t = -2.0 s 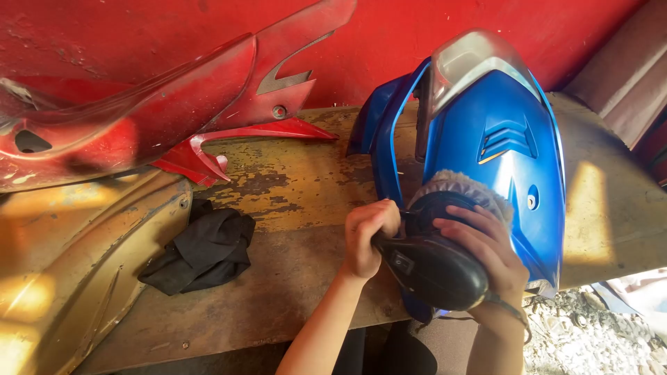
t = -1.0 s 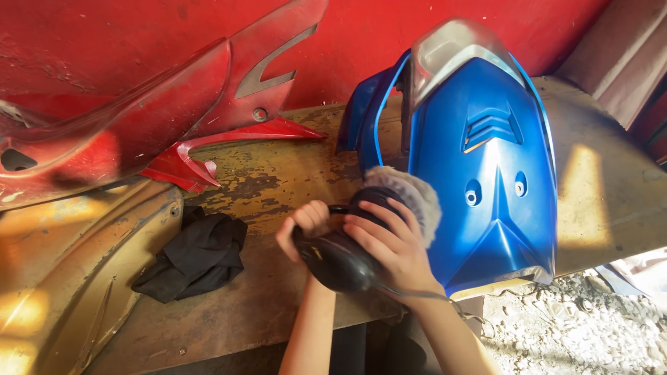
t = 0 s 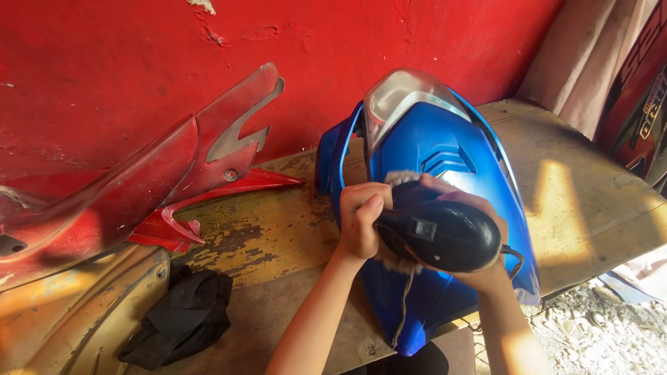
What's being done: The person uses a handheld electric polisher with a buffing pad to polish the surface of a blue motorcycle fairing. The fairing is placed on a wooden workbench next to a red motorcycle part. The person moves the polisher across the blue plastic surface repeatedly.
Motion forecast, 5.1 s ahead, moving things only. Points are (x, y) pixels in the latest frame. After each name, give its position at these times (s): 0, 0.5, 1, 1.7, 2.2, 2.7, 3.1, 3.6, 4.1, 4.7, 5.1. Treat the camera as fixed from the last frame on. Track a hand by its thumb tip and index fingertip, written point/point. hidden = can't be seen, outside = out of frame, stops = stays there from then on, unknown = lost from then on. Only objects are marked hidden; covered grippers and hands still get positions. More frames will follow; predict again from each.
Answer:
black electric polisher with buffing pad: (429, 226) (478, 223) (505, 234) (524, 221) (497, 193) (462, 179) (430, 175) (384, 157) (363, 154) (379, 175) (408, 197)
left hand: (380, 202)/(376, 213) (435, 192)/(423, 206) (473, 203)/(458, 218) (501, 186)/(494, 197) (461, 161)/(457, 176) (417, 138)/(419, 159) (382, 132)/(390, 155) (324, 120)/(345, 149) (298, 120)/(327, 150) (321, 139)/(343, 164) (345, 161)/(362, 183)
right hand: (416, 256)/(442, 200) (449, 246)/(491, 198) (473, 250)/(528, 216) (487, 231)/(532, 197) (467, 209)/(503, 172) (433, 198)/(489, 150) (406, 195)/(450, 144) (368, 183)/(396, 127) (348, 180)/(367, 120) (364, 204)/(386, 145) (394, 211)/(416, 171)

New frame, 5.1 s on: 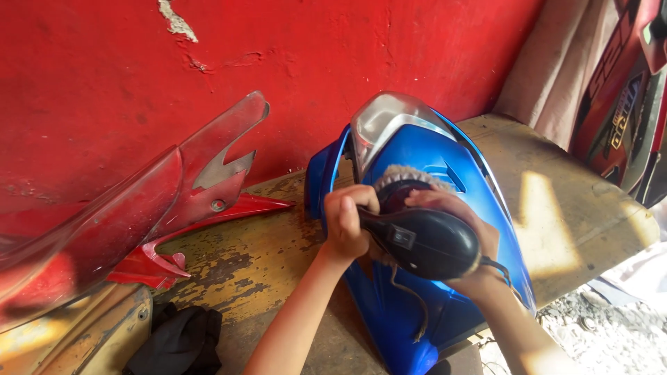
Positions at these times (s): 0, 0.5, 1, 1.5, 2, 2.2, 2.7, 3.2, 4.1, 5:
black electric polisher with buffing pad: (419, 231) (482, 239) (518, 241) (559, 249) (572, 264) (613, 303) (582, 315) (554, 319) (530, 353) (495, 362)
left hand: (353, 197)/(368, 216) (432, 201)/(429, 216) (483, 197)/(468, 212) (535, 203)/(513, 218) (560, 220)/(535, 233) (596, 264)/(562, 272) (548, 279)/(518, 290) (520, 286)/(491, 297) (495, 364)/(470, 352) outside/(451, 373)
right hand: (405, 245)/(426, 204) (459, 256)/(500, 219) (480, 255)/(544, 219) (515, 260)/(554, 233) (520, 277)/(554, 247) (562, 306)/(632, 286) (543, 315)/(606, 302) (541, 316)/(554, 310) (525, 360)/(550, 350) outside/(516, 374)

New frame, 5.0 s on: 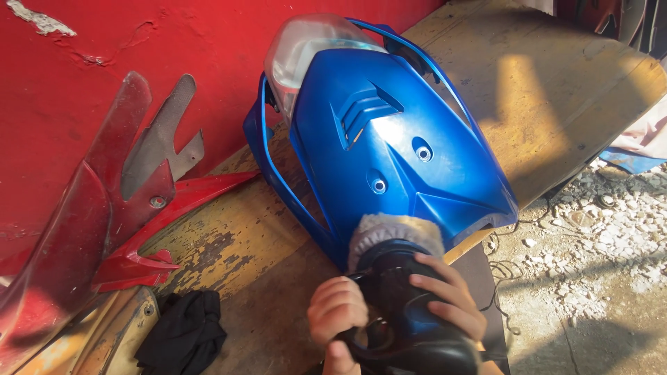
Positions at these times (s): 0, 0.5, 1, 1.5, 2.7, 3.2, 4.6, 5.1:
black electric polisher with buffing pad: (404, 300) (468, 280) (491, 274) (542, 242) (544, 221) (550, 221) (512, 229) (516, 233)
blue motorcycle fairing with headlight: (379, 146) (380, 152) (358, 162) (334, 174) (339, 155) stops
left hand: (342, 348)/(363, 321) (314, 160)/(296, 160) (333, 174)/(339, 178) (342, 188)/(329, 186) (601, 194)/(557, 197) (600, 195)/(559, 200) (555, 214)/(523, 210) (555, 230)/(514, 221)
right hand: (418, 322)/(434, 303) (455, 298)/(498, 256) (479, 286)/(530, 252) (534, 249)/(577, 243) (531, 215)/(577, 204) (530, 213)/(573, 206) (498, 227)/(557, 206) (500, 230)/(559, 217)

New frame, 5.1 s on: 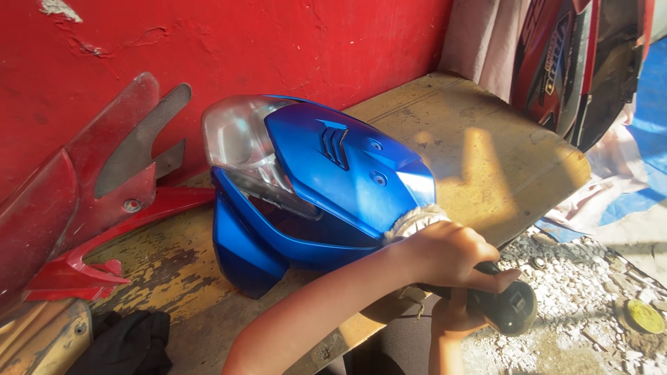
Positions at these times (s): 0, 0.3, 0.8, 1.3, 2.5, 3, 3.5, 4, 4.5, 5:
black electric polisher with buffing pad: (474, 284) (472, 279) (465, 280) (466, 283) (424, 259) (393, 270) (346, 287) (296, 309) (262, 322) (218, 320)
left hand: (509, 285)/(474, 273) (496, 270)/(464, 264) (489, 273)/(458, 266) (490, 281)/(464, 268) (417, 253)/(392, 247) (376, 271)/(352, 265) (314, 303)/(300, 292) (250, 346)/(244, 335) outside/(213, 365) outside/(167, 365)
right hand: (460, 280)/(510, 275) (456, 273)/(494, 263) (446, 273)/(477, 263) (446, 279)/(474, 263) (397, 253)/(443, 242) (364, 270)/(421, 254) (344, 285)/(387, 280) (325, 315)/(347, 307) (304, 338)/(315, 321) (262, 341)/(263, 322)

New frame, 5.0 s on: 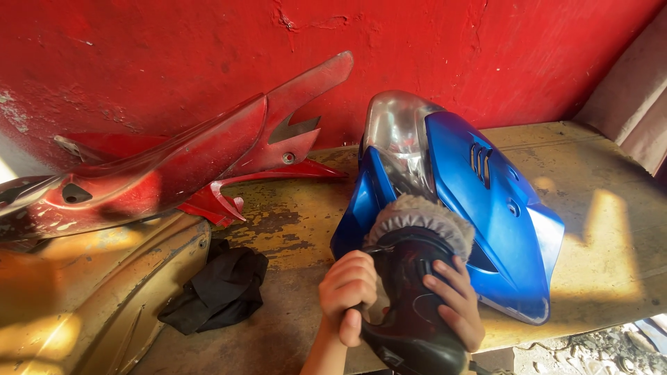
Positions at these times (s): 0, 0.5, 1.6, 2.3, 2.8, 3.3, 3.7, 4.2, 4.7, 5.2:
black electric polisher with buffing pad: (415, 286) (389, 275) (363, 234) (348, 190) (354, 222) (327, 256) (308, 264) (306, 274) (312, 277) (319, 277)
left hand: (363, 314)/(367, 306) (324, 293)/(340, 286) (289, 228)/(316, 236) (271, 176)/(306, 191) (279, 216)/(305, 224) (247, 272)/(284, 270) (230, 282)/(264, 284) (235, 299)/(261, 300) (237, 303)/(264, 301) (239, 303)/(259, 302)
right hand: (429, 320)/(443, 304) (402, 298)/(417, 282) (365, 240)/(377, 212) (337, 203)/(347, 167) (361, 218)/(372, 207) (344, 271)/(345, 255) (315, 281)/(309, 272) (304, 296)/(294, 285) (310, 297)/(296, 285) (319, 296)/(305, 282)

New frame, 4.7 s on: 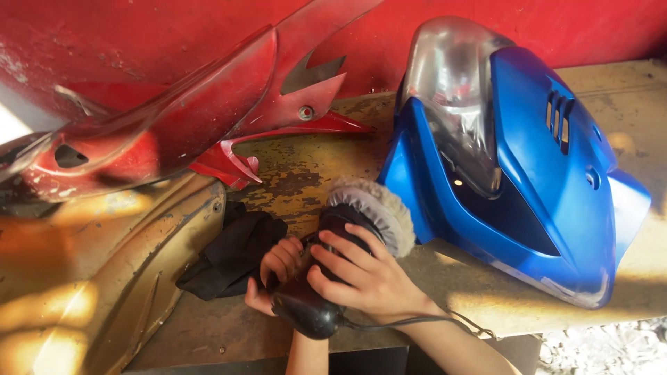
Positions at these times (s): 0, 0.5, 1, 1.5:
black electric polisher with buffing pad: (336, 260) (344, 260) (348, 264) (361, 268)
left hand: (254, 283)/(283, 281) (257, 283)/(279, 281) (263, 289)/(285, 286) (260, 306)/(295, 301)
right hand: (333, 286)/(317, 274) (344, 286)/(327, 272) (357, 288)/(342, 278) (368, 292)/(362, 293)

